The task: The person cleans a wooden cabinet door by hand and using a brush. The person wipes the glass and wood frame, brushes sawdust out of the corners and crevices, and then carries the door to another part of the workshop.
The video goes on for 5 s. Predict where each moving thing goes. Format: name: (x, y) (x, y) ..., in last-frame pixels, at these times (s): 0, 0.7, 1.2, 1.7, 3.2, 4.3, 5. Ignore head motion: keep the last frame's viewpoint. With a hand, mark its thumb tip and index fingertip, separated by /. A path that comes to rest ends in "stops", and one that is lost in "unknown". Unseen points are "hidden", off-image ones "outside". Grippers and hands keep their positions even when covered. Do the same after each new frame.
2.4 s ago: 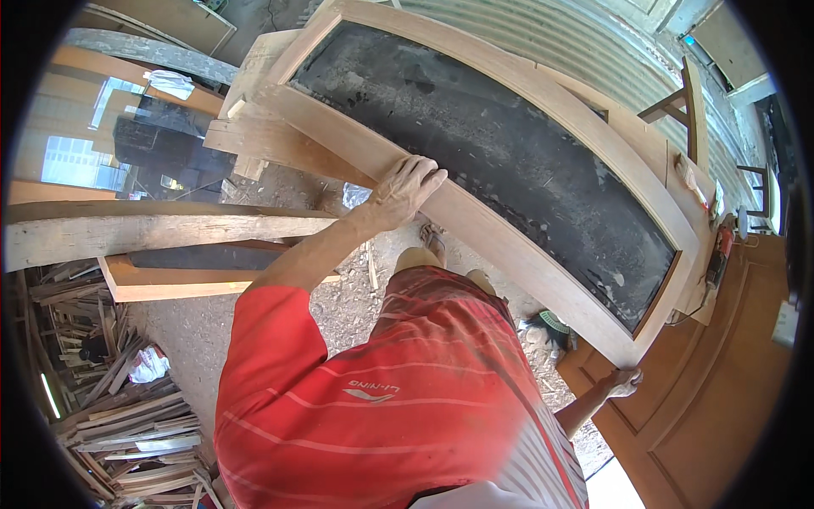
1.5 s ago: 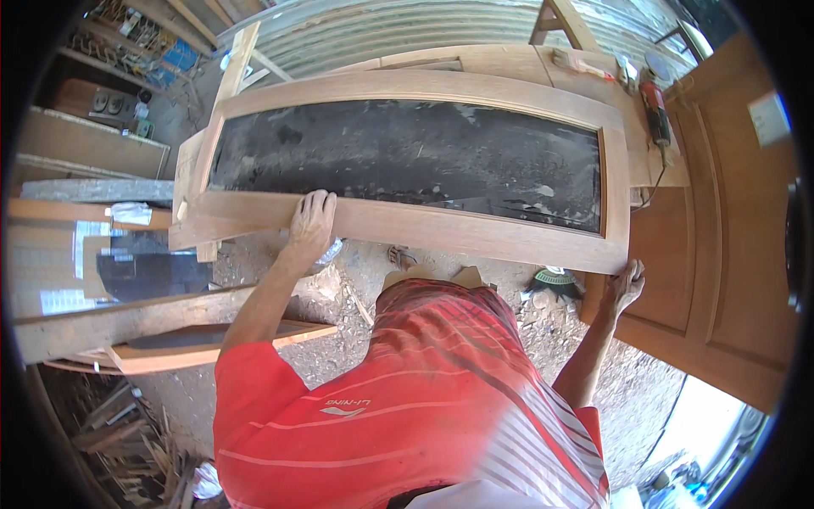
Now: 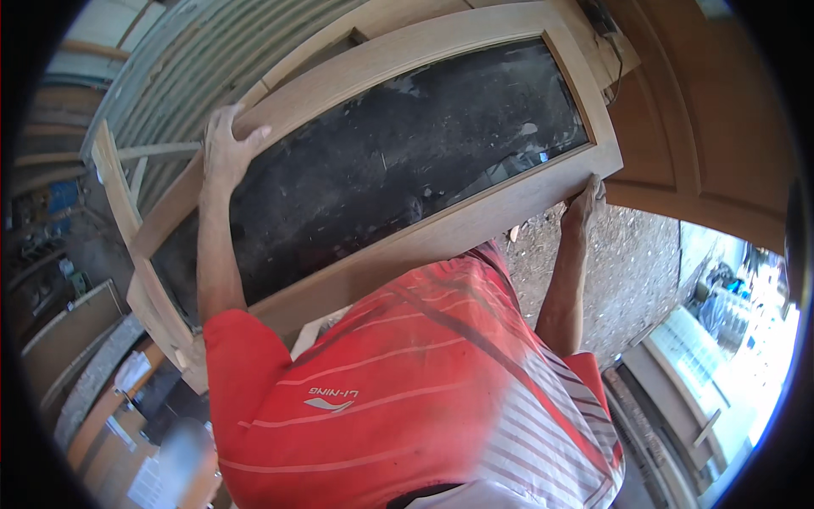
wooden cabinet door with dark glass panel: (382, 155) (378, 168) (367, 170) stops
paintbrush with red-tipped wooden handle: outside outside outside outside (627, 145) (566, 106) (513, 82)
left hand: (264, 131)/(242, 108) (305, 243)/(284, 240) (314, 255)/(291, 257) (313, 256)/(291, 258) (315, 246)/(311, 251) (279, 291)/(274, 286) (268, 287)/(270, 283)
right hand: (597, 178)/(592, 178) (559, 4)/outside outside outside (612, 119)/(613, 123) (557, 86)/(567, 92) (511, 79)/(515, 74)

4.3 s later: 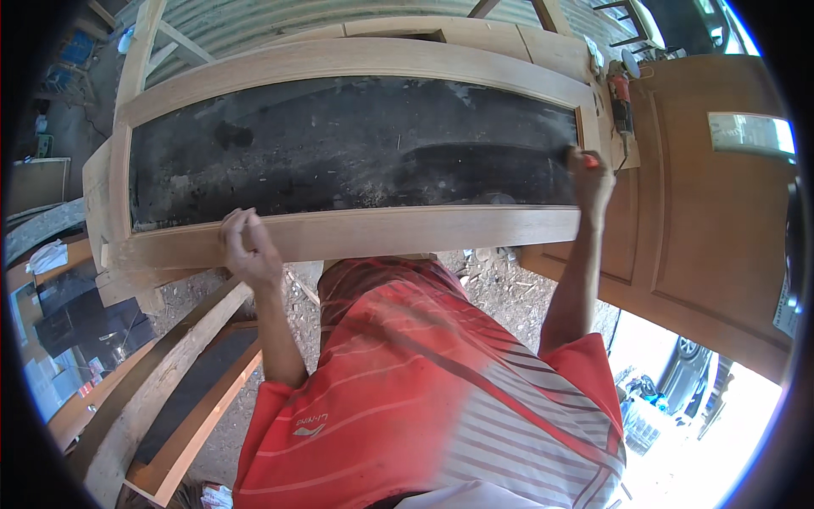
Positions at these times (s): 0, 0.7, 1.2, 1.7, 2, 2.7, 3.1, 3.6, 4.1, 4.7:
paintbrush with red-tipped wooden handle: (581, 159) (552, 123) (544, 105) (509, 86) (371, 85) (524, 85) (588, 128) (562, 106) (500, 85) (113, 133)
left hand: (255, 215)/(251, 208) (241, 210)/(243, 209) (228, 216)/(226, 220) (233, 212)/(231, 220) (248, 218)/(243, 219) (250, 220)/(248, 218) (239, 224)/(235, 224) (242, 218)/(237, 223) (250, 216)/(243, 209) (160, 235)/(155, 233)
right hand: (575, 148)/(579, 156) (543, 126)/(547, 124) (530, 115)/(535, 108) (490, 101)/(498, 88) (376, 86)/(373, 90) (535, 95)/(528, 98) (580, 125)/(581, 131) (559, 108)/(553, 109) (499, 90)/(506, 88) (122, 132)/(131, 122)

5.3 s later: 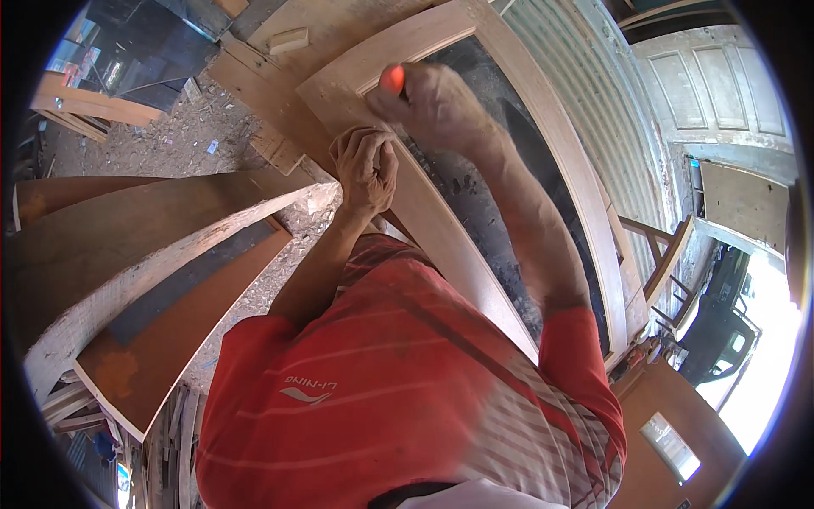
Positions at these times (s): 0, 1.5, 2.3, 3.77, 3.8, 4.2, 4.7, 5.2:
paintbrush with red-tipped wooden handle: (388, 92) (488, 227) (533, 314) (591, 299) (589, 294) (584, 232) (523, 83) (410, 85)
left hand: (388, 144)/(392, 136) (382, 143)/(386, 134) (370, 125)/(365, 113) (353, 55)/(332, 43) (360, 56)/(335, 42) (368, 70)/(335, 49) (376, 77)/(343, 55) (379, 76)/(349, 55)
right hand: (377, 92)/(385, 84) (504, 237)/(503, 226) (524, 315)/(538, 313) (587, 287)/(585, 291) (591, 283)/(589, 289) (586, 226)/(583, 228) (524, 72)/(525, 83) (402, 84)/(404, 75)

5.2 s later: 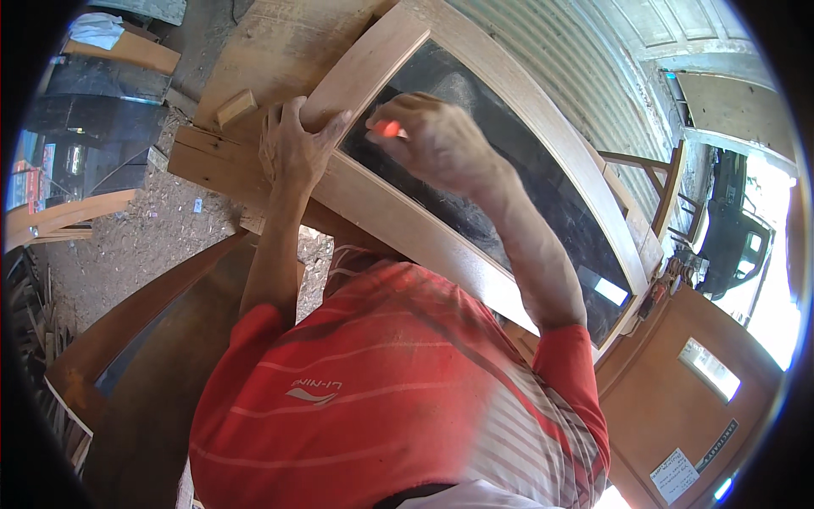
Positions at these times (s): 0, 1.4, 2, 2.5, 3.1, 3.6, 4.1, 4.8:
paintbrush with red-tipped wooden handle: (384, 129) (436, 117) (492, 114) (400, 146) (379, 148) (407, 159) (445, 170) (485, 158)
left hand: (345, 114)/(304, 99) (343, 116)/(302, 99) (342, 115)/(301, 98) (338, 114)/(299, 98) (330, 109)/(299, 98) stops
right hand: (375, 131)/(374, 118) (443, 124)/(443, 114) (493, 122)/(490, 112) (404, 165)/(401, 147) (384, 166)/(375, 143) (418, 181)/(410, 168) (457, 190)/(454, 182) (502, 179)/(497, 164)

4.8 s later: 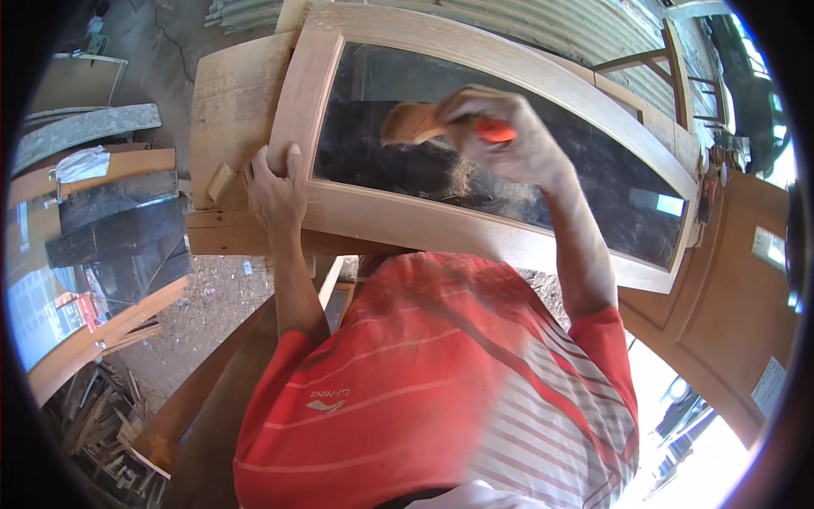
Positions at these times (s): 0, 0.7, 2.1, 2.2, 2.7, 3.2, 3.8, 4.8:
paintbrush with red-tipped wooden handle: (435, 125) (480, 149) (522, 160) (545, 178) (556, 167) (588, 155) (609, 198) (580, 225)
left hand: (295, 147)/(267, 149) (295, 144)/(265, 146) (293, 142)/(263, 142) (293, 140)/(262, 143) (280, 140)/(252, 142) (268, 142)/(245, 148) (271, 137)/(247, 144) (283, 139)/(259, 143)
right hand: (461, 137)/(450, 125) (497, 155)/(493, 150) (543, 167)/(542, 163) (561, 180)/(560, 177) (576, 174)/(577, 175) (597, 167)/(604, 162) (614, 193)/(618, 200) (584, 214)/(589, 232)

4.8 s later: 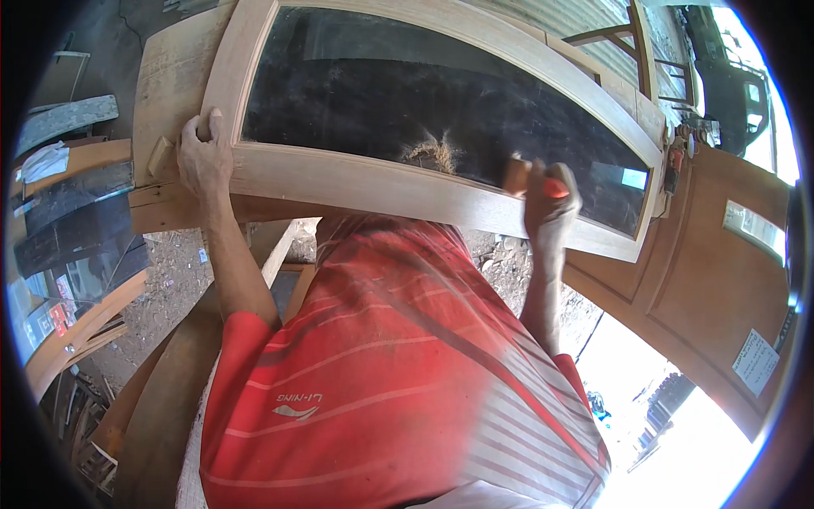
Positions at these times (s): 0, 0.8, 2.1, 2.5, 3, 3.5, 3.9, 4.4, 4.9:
paintbrush with red-tipped wooden handle: (529, 179) (476, 140) (487, 163) (613, 154) (630, 164) stops
metal putty knife: hidden hidden hidden (669, 131) (669, 131) (672, 134) (675, 137) (560, 170) (508, 168)
left hand: (217, 110)/(196, 118) (217, 110)/(199, 116) (213, 115)/(196, 120) (247, 136)/(199, 148) (277, 143)/(234, 159) (246, 179)/(224, 187) (276, 159)/(244, 174) (297, 150)/(267, 161) (335, 138)/(314, 143)
right hand: (532, 166)/(539, 185) (486, 131)/(490, 147) (499, 174)/(501, 168) (628, 178)/(623, 165) (645, 195)/(643, 178) (650, 138)/(652, 137) (679, 148)/(680, 145) (572, 174)/(546, 152) (516, 173)/(506, 153)

